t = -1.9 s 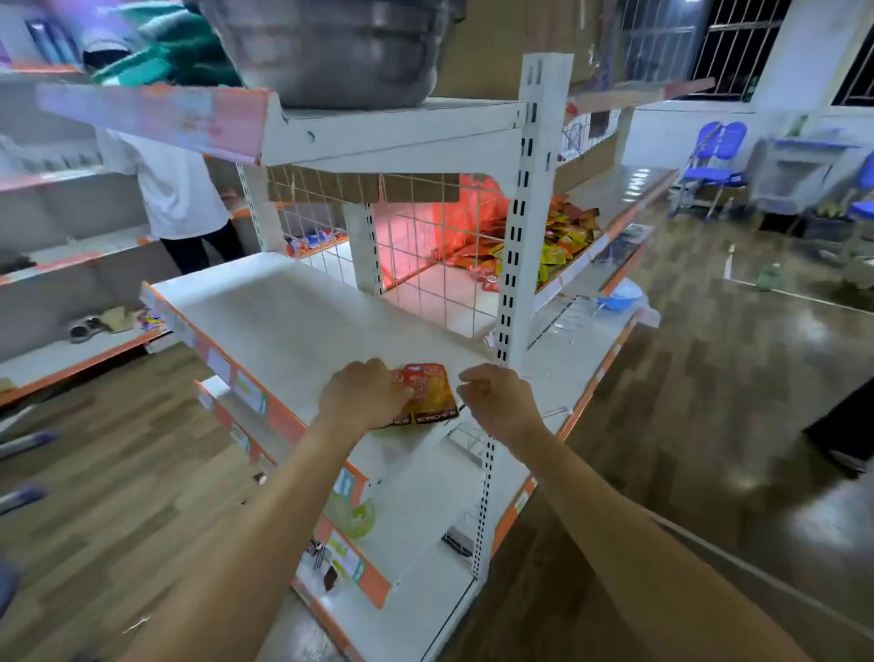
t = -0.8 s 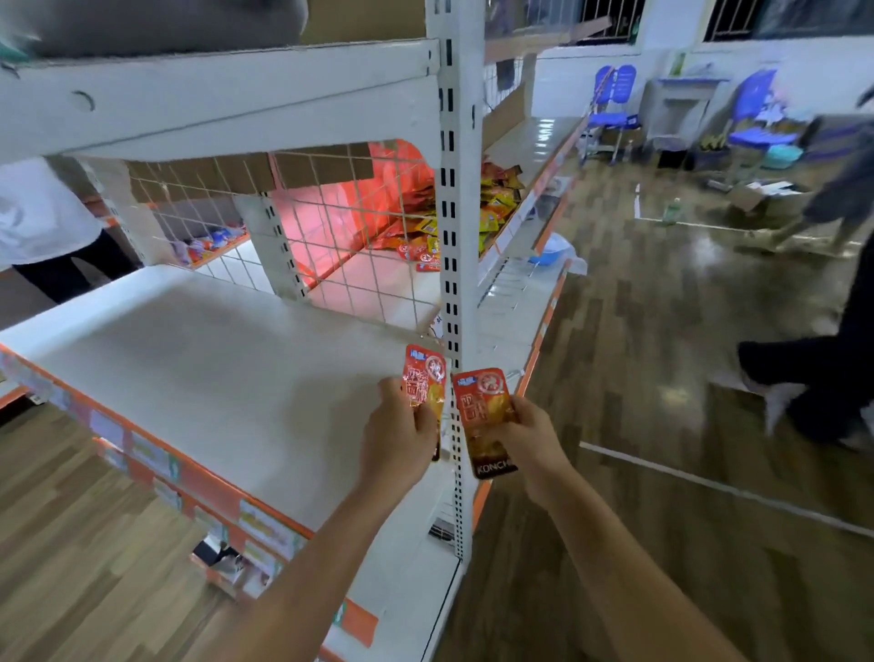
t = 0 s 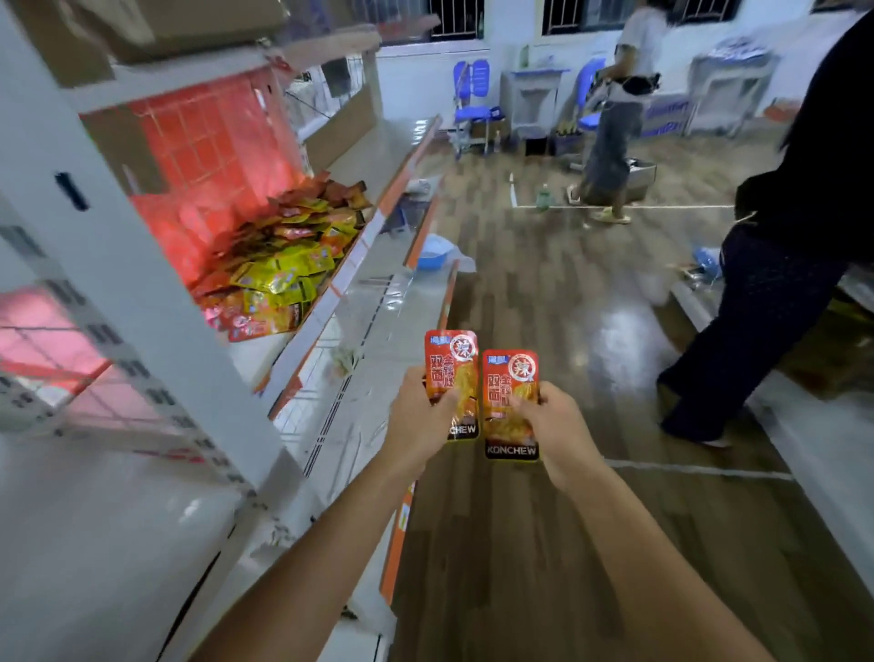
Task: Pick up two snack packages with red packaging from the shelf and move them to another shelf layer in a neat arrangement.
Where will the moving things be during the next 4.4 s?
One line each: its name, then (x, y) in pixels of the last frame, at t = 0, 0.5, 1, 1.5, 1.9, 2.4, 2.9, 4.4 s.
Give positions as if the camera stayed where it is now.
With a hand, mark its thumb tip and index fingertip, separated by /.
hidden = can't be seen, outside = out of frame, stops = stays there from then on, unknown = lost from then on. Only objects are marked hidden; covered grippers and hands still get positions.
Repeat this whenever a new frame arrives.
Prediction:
red Konchew snack packet: (453, 384) (496, 306) (480, 222) (500, 174) (488, 154) (472, 131) (472, 113) (397, 112)
red Konchew snack packet: (511, 404) (540, 315) (510, 235) (523, 180) (511, 157) (492, 134) (487, 118) (405, 115)
left hand: (460, 384)/(447, 374) (496, 307)/(492, 305) (480, 225)/(479, 225) (499, 177)/(498, 177) (489, 158)/(488, 158) (472, 138)/(472, 134) (471, 118)/(471, 116) (397, 123)/(386, 119)
right hand: (507, 392)/(504, 391) (538, 304)/(536, 305) (507, 226)/(508, 226) (522, 175)/(521, 173) (510, 153)/(509, 152) (491, 131)/(490, 127) (486, 115)/(484, 115) (408, 114)/(402, 112)

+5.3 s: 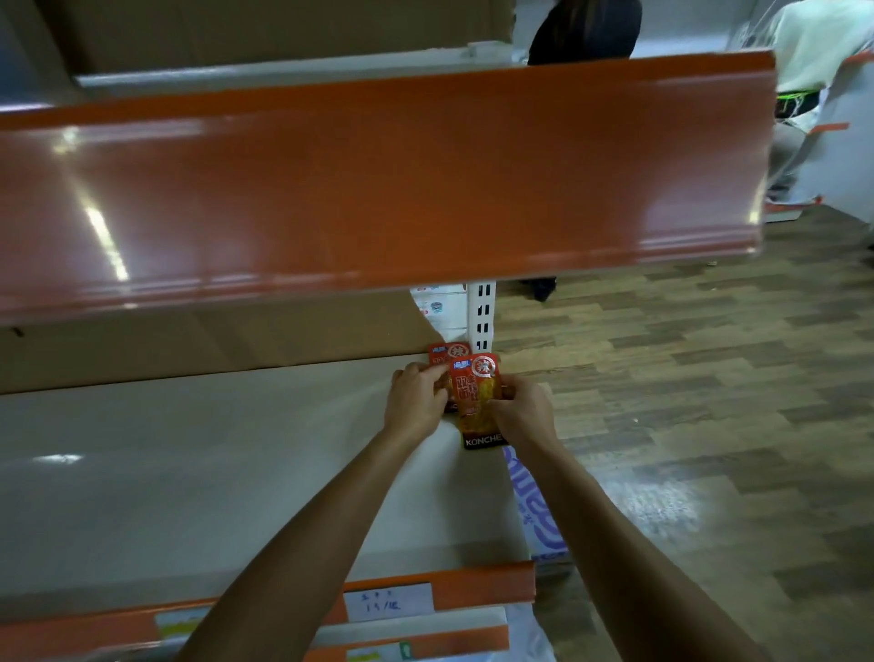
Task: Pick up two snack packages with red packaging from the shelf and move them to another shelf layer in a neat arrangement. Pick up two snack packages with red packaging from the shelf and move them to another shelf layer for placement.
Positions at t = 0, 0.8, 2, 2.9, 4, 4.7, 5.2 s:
red Konchew snack packet: (478, 400) (454, 391) stops
left hand: (443, 388)/(445, 362) (425, 385)/(430, 354) (358, 401)/(354, 378) outside outside outside outside
right hand: (487, 408)/(479, 386) (465, 388)/(470, 388) (377, 409)/(382, 384) outside outside outside outside

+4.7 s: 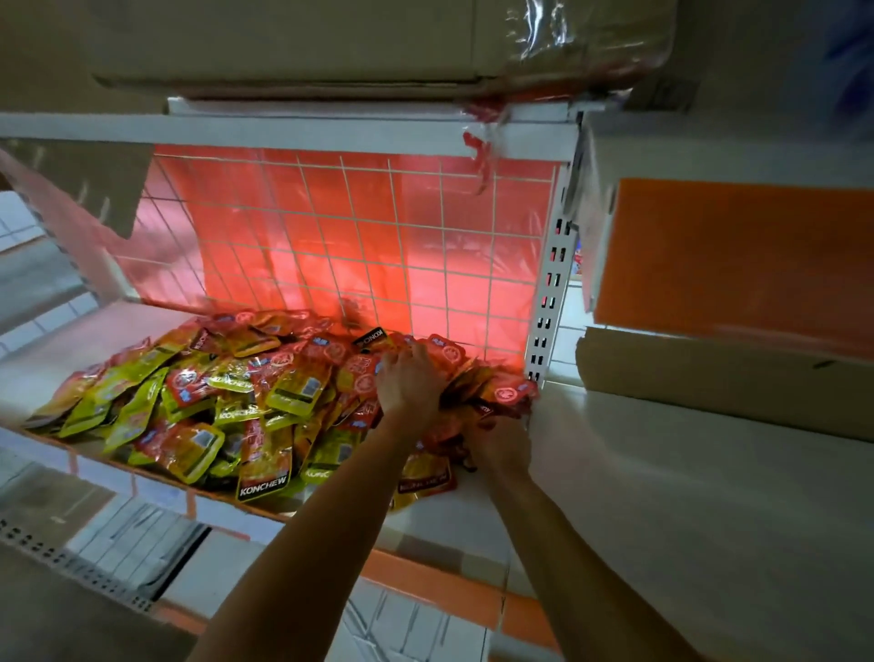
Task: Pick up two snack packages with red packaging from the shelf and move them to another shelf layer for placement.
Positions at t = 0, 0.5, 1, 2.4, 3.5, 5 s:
red Konchew snack packet: hidden (430, 380) (458, 413) outside outside outside
red Konchew snack packet: (457, 426) (474, 435) (521, 460) outside outside outside
left hand: (439, 370)/(412, 342) (432, 381)/(414, 365) (478, 420)/(475, 404) outside outside outside
right hand: (466, 411)/(465, 437) (501, 429)/(487, 433) (545, 459)/(542, 453) outside outside outside

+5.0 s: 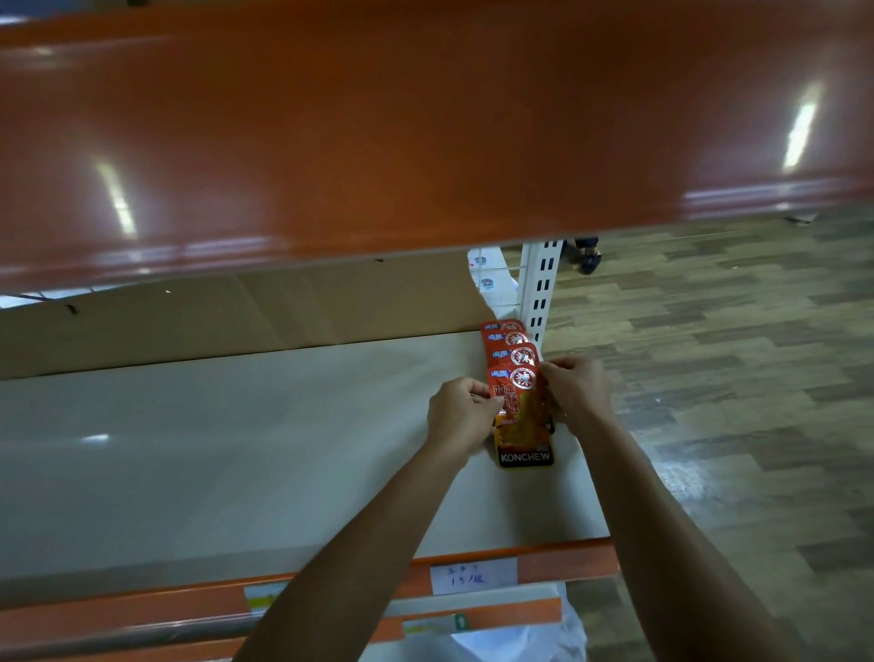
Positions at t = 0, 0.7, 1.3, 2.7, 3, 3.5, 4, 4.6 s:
left hand: (502, 390)/(490, 393) (508, 392)/(494, 394) (513, 389)/(496, 393) outside outside outside outside outside
right hand: (543, 366)/(534, 372) (545, 369)/(537, 374) (548, 358)/(541, 356) outside outside outside outside outside

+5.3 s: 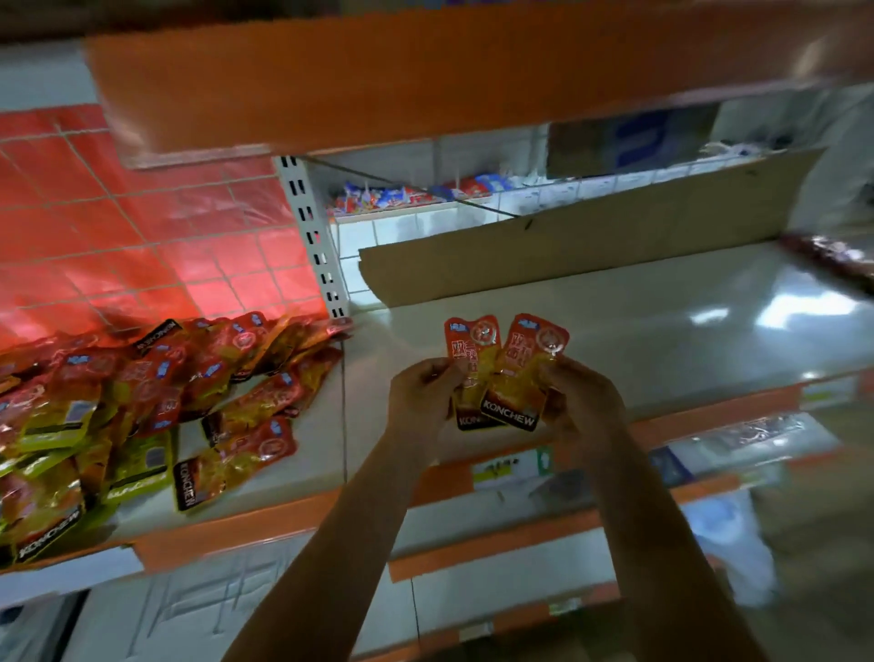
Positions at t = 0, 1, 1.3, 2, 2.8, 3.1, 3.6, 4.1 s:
red Konchew snack packet: (472, 370) outside outside outside outside outside outside outside
red Konchew snack packet: (524, 373) outside outside outside outside outside outside outside
left hand: (466, 366)/(468, 369) (857, 341)/(839, 339) (867, 299)/(861, 296) (867, 275)/(869, 274) (866, 291)/(857, 292) outside outside outside
right hand: (533, 368)/(525, 363) outside outside outside outside outside outside outside

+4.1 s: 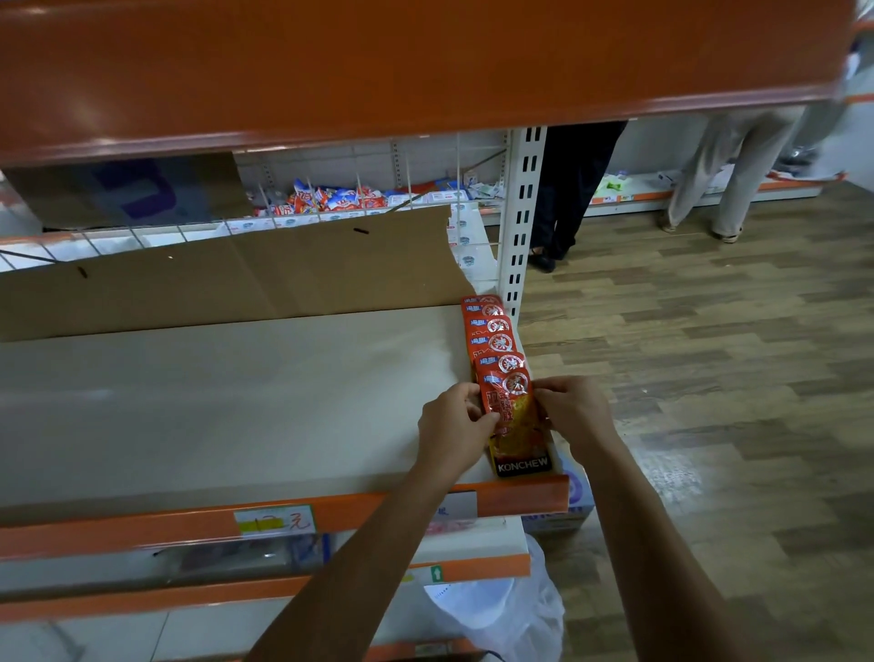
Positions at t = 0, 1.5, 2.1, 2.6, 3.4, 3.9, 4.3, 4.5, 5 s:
red Konchew snack packet: (505, 366) (487, 375) stops
left hand: (502, 408)/(480, 384) (280, 416)/(269, 395) outside outside outside outside outside outside outside/(2, 425)
right hand: (536, 390)/(520, 388) (308, 418)/(325, 389) outside outside outside outside outside outside (62, 441)/(63, 421)

